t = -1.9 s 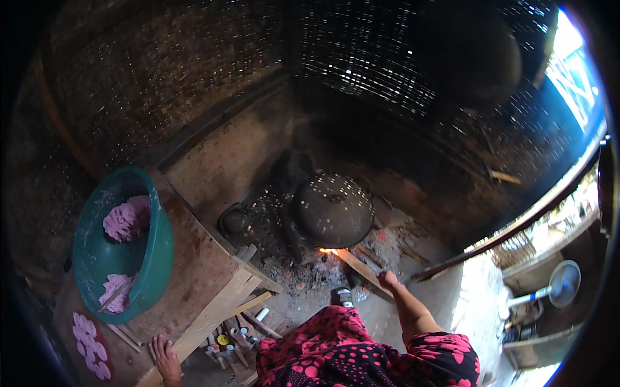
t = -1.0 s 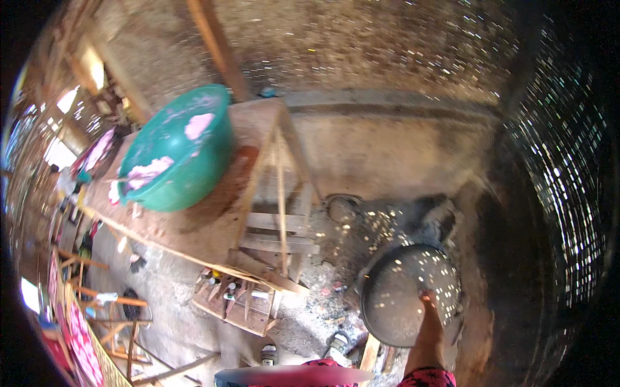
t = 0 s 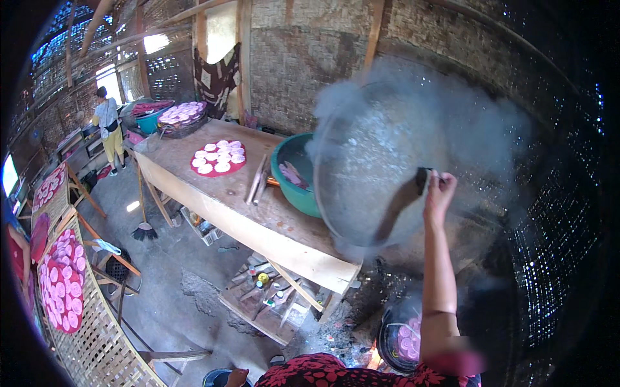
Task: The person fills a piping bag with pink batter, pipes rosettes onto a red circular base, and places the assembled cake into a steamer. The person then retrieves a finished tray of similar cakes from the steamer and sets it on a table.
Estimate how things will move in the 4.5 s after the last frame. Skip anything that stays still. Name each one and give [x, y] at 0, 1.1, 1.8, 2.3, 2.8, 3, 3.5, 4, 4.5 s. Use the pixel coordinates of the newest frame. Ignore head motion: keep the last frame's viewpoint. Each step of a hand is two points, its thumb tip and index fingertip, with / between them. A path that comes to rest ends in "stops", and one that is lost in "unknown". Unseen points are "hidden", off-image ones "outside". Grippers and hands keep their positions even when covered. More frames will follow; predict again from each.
large round metal lid: [382, 166] [332, 197] stops
steamer basket of pink rosettes with white straps: [407, 339] [407, 339] [407, 339] [407, 339] [407, 339] [407, 339] [407, 339] [456, 328] [441, 322]
left hand: [252, 367]/[248, 368] [236, 356]/[234, 361] [236, 353]/[230, 358] [257, 337]/[252, 339] [254, 347]/[250, 346] [270, 348]/[271, 342] [413, 348]/[416, 343] [403, 326]/[406, 320] [362, 318]/[359, 317]
right hand: [435, 172]/[441, 175] [346, 174]/[356, 167] outside outside outside outside outside [366, 378]/[367, 381] [405, 332]/[410, 331]

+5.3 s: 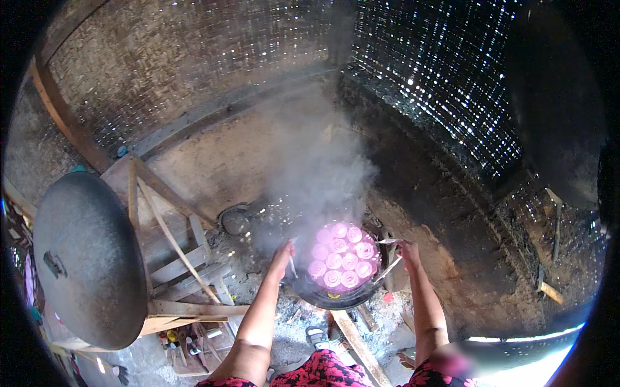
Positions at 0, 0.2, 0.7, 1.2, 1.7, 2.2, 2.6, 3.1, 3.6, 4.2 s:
steamer basket of pink rosettes with white straps: [342, 257] [341, 262] outside hidden hidden hidden hidden hidden hidden hidden
left hand: [288, 240]/[293, 246] [278, 243]/[282, 249] outside unknown
right hand: [400, 242]/[396, 244] [409, 236]/[405, 239] [471, 256]/[454, 263] unknown

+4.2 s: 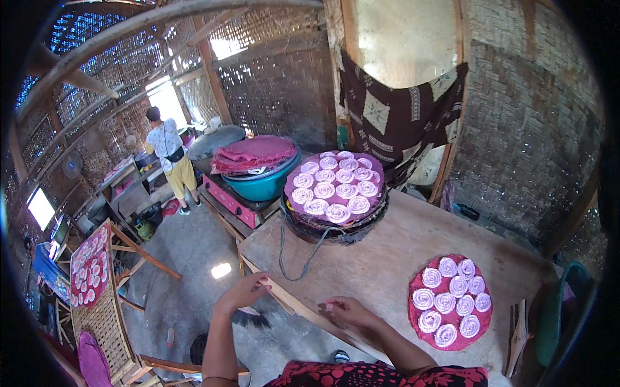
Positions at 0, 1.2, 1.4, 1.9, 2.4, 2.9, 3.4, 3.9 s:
steamer basket of pink rosettes with dark cord handles: [335, 193] [328, 190] [328, 190] [335, 213] [381, 242] [358, 226] [353, 239] [348, 249]
left hand: [270, 289]/[269, 278] [298, 190]/[300, 194] [299, 197]/[301, 194] [290, 242]/[289, 232] [290, 225]/[296, 227] [322, 189]/[330, 196] [300, 209]/[309, 219] [296, 234]/[301, 232]
right hand: [327, 307]/[323, 307] [319, 237]/[312, 240] [328, 237]/[322, 241] [422, 248]/[404, 257] [481, 243]/[466, 259] [443, 250]/[436, 260] [438, 256]/[434, 264] [411, 228]/[414, 235]

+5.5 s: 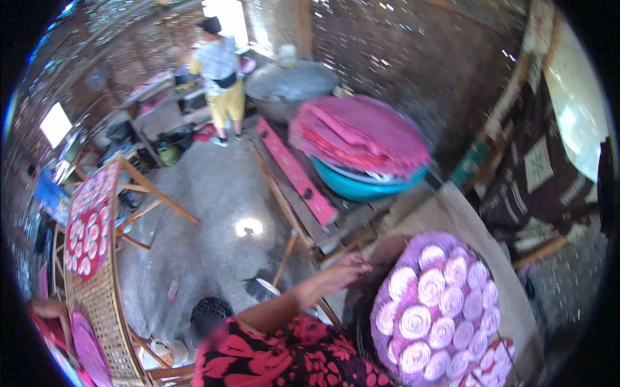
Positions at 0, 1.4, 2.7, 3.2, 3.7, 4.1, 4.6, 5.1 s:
steamer basket of pink rosettes with dark cord handles: [433, 312] [436, 294] [499, 350] [514, 383] [494, 346] [490, 250] [477, 251] [440, 277]
left hand: [367, 266]/[366, 261] [317, 198]/[333, 203] [441, 164]/[456, 190] [500, 177]/[503, 206] [488, 147]/[502, 174] [493, 192]/[500, 218] [494, 255]/[501, 261] [471, 275]/[485, 269]

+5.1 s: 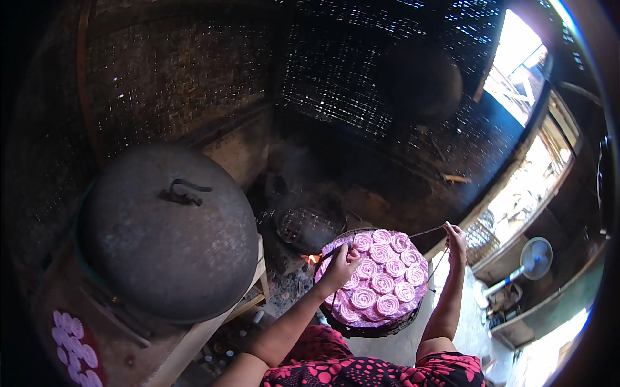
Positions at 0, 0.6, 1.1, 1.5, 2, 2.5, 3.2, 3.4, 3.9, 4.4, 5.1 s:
large round metal lid: [169, 232] [169, 232] [169, 232] [169, 232] [169, 232] [139, 298] [241, 238] [309, 227] [326, 247] [319, 258] [317, 255]
steamer basket of pink rosettes with dark cord handles: [373, 281] [364, 245] [336, 240] [328, 245] [328, 251] [328, 251] [328, 251] hidden hidden hidden hidden
left hand: [362, 259]/[358, 248] [342, 268]/[337, 266] [308, 259]/[305, 255] [316, 260]/[308, 255] [320, 353]/[317, 354] outside outside [247, 355]/[241, 345] [236, 290]/[224, 282] [234, 292]/[222, 289] [235, 289]/[222, 291]
right hand: [447, 223]/[445, 227] [390, 235]/[390, 238] [355, 232]/[354, 234] [339, 252]/[337, 247] [337, 305]/[340, 307] [141, 260]/[150, 253] [296, 143]/[311, 160] [344, 174]/[352, 184] [330, 235]/[332, 238] [322, 248]/[324, 248] [323, 246]/[324, 245]

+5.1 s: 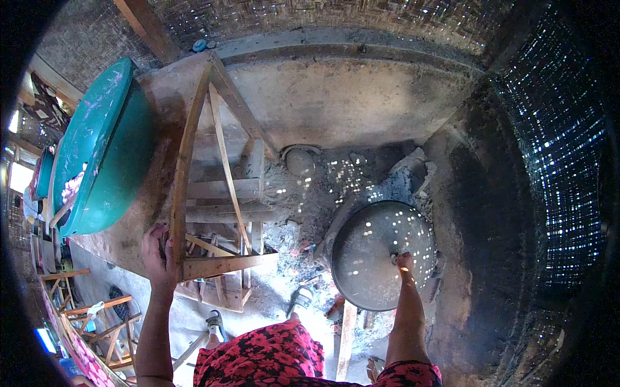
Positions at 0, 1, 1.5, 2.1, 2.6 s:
large round metal lid: [384, 255] [384, 254] [370, 260] hidden hidden
left hand: [169, 240]/[164, 229] [177, 241]/[169, 228] [185, 239]/[174, 224] [217, 355]/[216, 349] [176, 337]/[173, 327]
right hand: [398, 253]/[402, 254] [403, 252]/[407, 252] [343, 263]/[350, 258] [220, 323]/[226, 318] [127, 337]/[136, 340]

